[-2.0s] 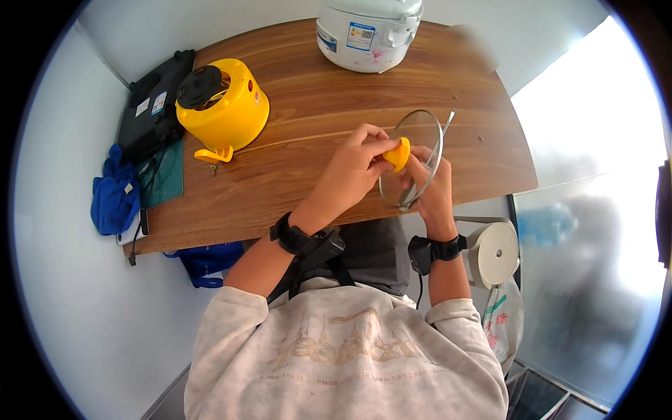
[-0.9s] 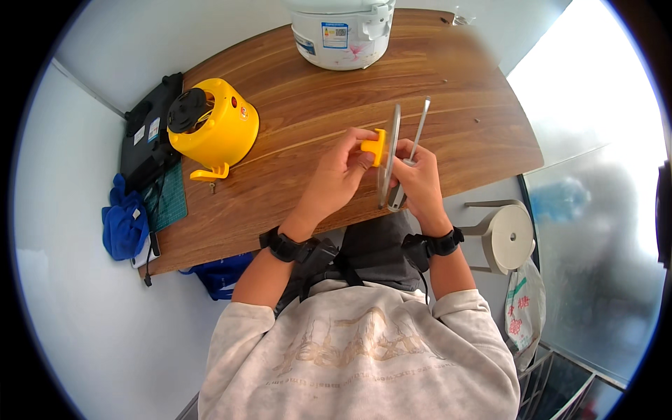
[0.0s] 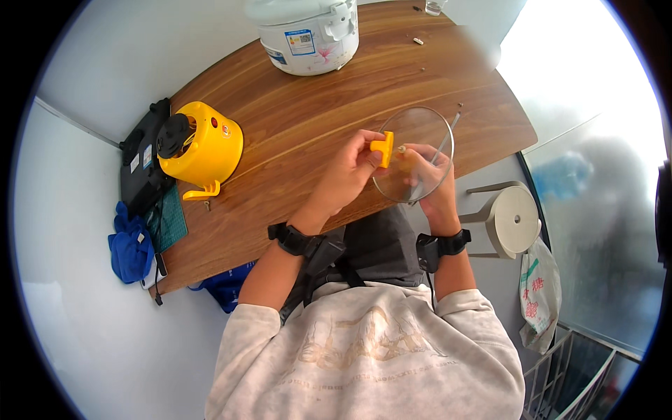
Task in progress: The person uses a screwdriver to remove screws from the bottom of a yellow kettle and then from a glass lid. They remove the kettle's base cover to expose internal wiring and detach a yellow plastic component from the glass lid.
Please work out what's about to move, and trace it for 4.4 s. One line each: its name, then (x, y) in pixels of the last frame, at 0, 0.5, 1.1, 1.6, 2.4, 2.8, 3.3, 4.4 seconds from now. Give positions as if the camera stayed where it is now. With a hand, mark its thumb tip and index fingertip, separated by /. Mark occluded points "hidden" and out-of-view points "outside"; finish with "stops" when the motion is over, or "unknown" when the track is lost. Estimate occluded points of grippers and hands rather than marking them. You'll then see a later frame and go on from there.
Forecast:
round glass lid: (413, 154) (387, 148) (376, 150) (375, 153) (369, 152) (367, 153) (348, 155) (300, 163)
yellow plastic lid knob: (383, 149) (359, 146) (361, 150) (362, 147) (361, 152) (359, 152) (343, 155) (298, 164)
gray-handled screwdriver: (434, 160) (408, 152) (401, 152) (400, 154) (398, 156) (395, 156) (378, 154) (320, 149)
left hand: (382, 150)/(385, 138) (358, 148)/(363, 138) (358, 153)/(362, 143) (353, 156)/(361, 139) (357, 157)/(359, 142) (337, 141)/(358, 140) (340, 165)/(342, 146) (272, 165)/(294, 148)
right hand: (408, 150)/(402, 148) (378, 145)/(377, 148) (375, 150)/(373, 151) (376, 153)/(374, 153) (373, 151)/(370, 152) (368, 149)/(365, 150) (350, 154)/(351, 154) (305, 163)/(308, 159)

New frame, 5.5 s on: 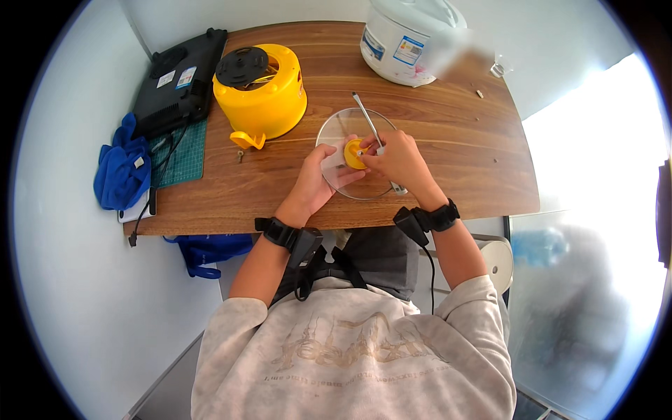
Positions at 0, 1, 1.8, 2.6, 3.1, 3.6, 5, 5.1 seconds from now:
gray-handled screwdriver: (379, 145) (442, 157) (412, 167) (413, 169) (411, 168) (408, 162) (401, 139) (402, 139)
right hand: (363, 156)/(367, 150) (435, 169)/(438, 145) (430, 182)/(430, 169) (433, 189)/(430, 177) (431, 189)/(428, 177) (432, 182)/(426, 171) (408, 136)/(429, 122) (410, 135)/(430, 121)

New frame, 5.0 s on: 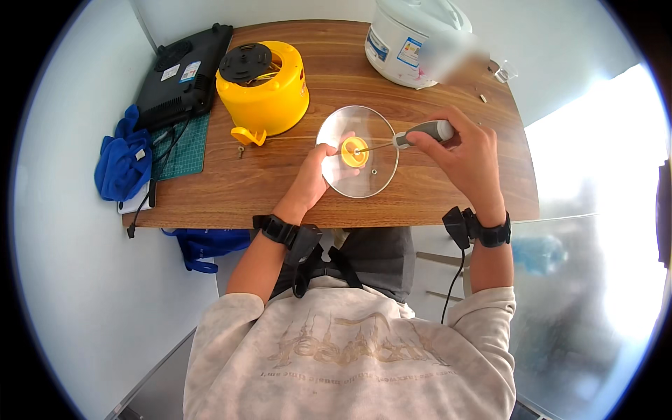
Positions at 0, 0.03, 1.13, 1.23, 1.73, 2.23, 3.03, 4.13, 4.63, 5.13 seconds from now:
left hand: (331, 142)/(350, 134) (330, 142)/(350, 133) (336, 161)/(352, 135) (336, 161)/(352, 135) (335, 161)/(351, 136) (335, 159)/(351, 134) (335, 155)/(349, 134) (331, 155)/(351, 135) (333, 156)/(353, 138) (337, 159)/(355, 139)
right hand: (408, 138)/(429, 124) (409, 136)/(430, 123) (423, 134)/(445, 134) (426, 129)/(443, 124) (422, 143)/(417, 119) (418, 152)/(416, 130) (427, 154)/(433, 137) (432, 151)/(431, 134) (417, 146)/(412, 128) (397, 137)/(418, 125)

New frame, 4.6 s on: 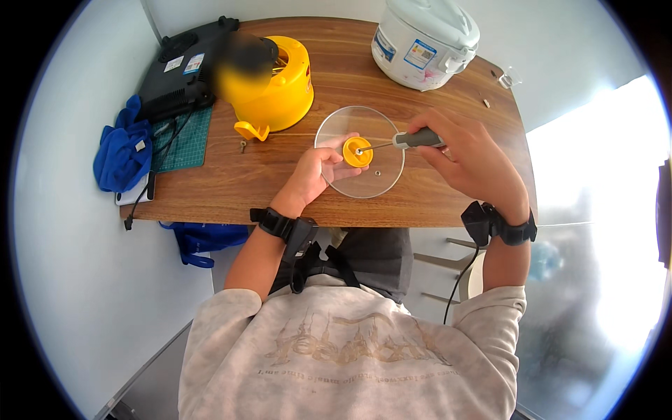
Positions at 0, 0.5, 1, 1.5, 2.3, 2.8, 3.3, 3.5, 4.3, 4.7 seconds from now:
gray-handled screwdriver: (400, 141) (396, 145) (391, 141) (398, 140) (416, 183) (413, 174) (417, 159) stops
right hand: (422, 148)/(417, 130) (402, 138)/(423, 127) (413, 146)/(411, 125) (406, 136)/(427, 121) (429, 196)/(435, 189) (419, 184)/(421, 171) (432, 171)/(423, 155) stops

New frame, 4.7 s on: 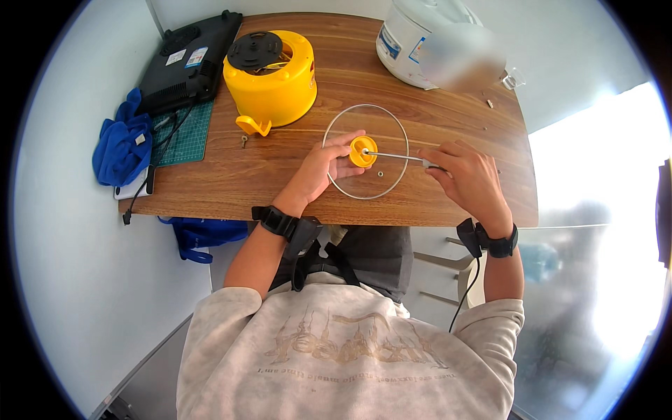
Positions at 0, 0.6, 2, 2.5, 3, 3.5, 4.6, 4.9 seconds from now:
round glass lid: (365, 151) (369, 154) (348, 139) stops
yellow plastic lid knob: (363, 151) (366, 154) (346, 139) stops
gray-handled screwdriver: (420, 161) (421, 169) (417, 178) (410, 171) (408, 173) (408, 173) (398, 188) (418, 181)
left hand: (345, 144)/(362, 133) (351, 150)/(369, 134) (325, 141)/(336, 120) (324, 143)/(338, 123) (325, 142)/(339, 124) (326, 143)/(340, 123) (340, 147)/(348, 120) (330, 142)/(342, 120)
right hand: (434, 170)/(425, 156) (450, 185)/(433, 170) (421, 191)/(425, 174) (424, 188)/(416, 171) (419, 188)/(413, 173) (421, 190)/(412, 171) (407, 190)/(391, 180) (414, 196)/(411, 183)

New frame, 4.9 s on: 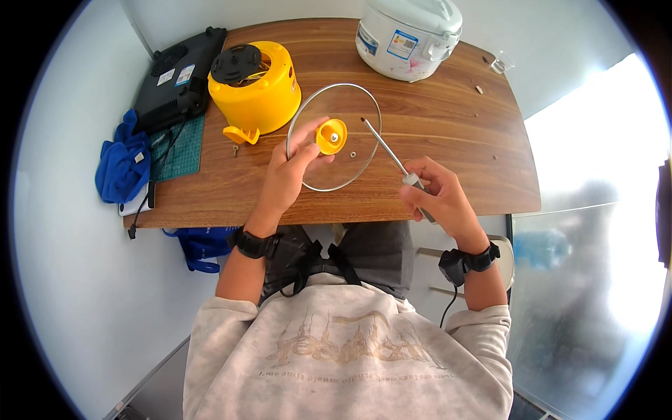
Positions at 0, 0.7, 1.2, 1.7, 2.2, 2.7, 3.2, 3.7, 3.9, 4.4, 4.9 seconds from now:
round glass lid: (334, 136) (334, 140) (334, 142) (332, 137) (341, 135) (331, 140) (320, 139) (325, 142) (327, 143) (330, 146) (333, 155)
yellow plastic lid knob: (331, 136) (332, 140) (333, 142) (330, 137) (334, 135) (326, 137) (319, 139) (323, 142) (324, 142) (327, 145) (329, 153)
gray-handled screwdriver: (405, 173) (399, 160) (399, 162) (390, 167) (385, 186) (381, 188) (392, 174) (388, 172) (389, 172) (391, 170) (392, 176)
left hand: (314, 143)/(325, 120) (311, 145)/(326, 123) (312, 146)/(327, 125) (311, 144)/(324, 121) (329, 154)/(332, 123) (316, 154)/(323, 128) (299, 144)/(311, 120) (301, 149)/(316, 124) (304, 150)/(318, 124) (305, 153)/(322, 126) (310, 164)/(328, 141)
right hand: (402, 189)/(399, 176) (424, 180)/(404, 158) (426, 181)/(402, 157) (416, 190)/(398, 160) (383, 198)/(378, 188) (385, 186)/(367, 186) (405, 191)/(389, 167) (406, 187)/(388, 166) (407, 186)/(389, 165) (417, 188)/(392, 160) (422, 197)/(395, 166)

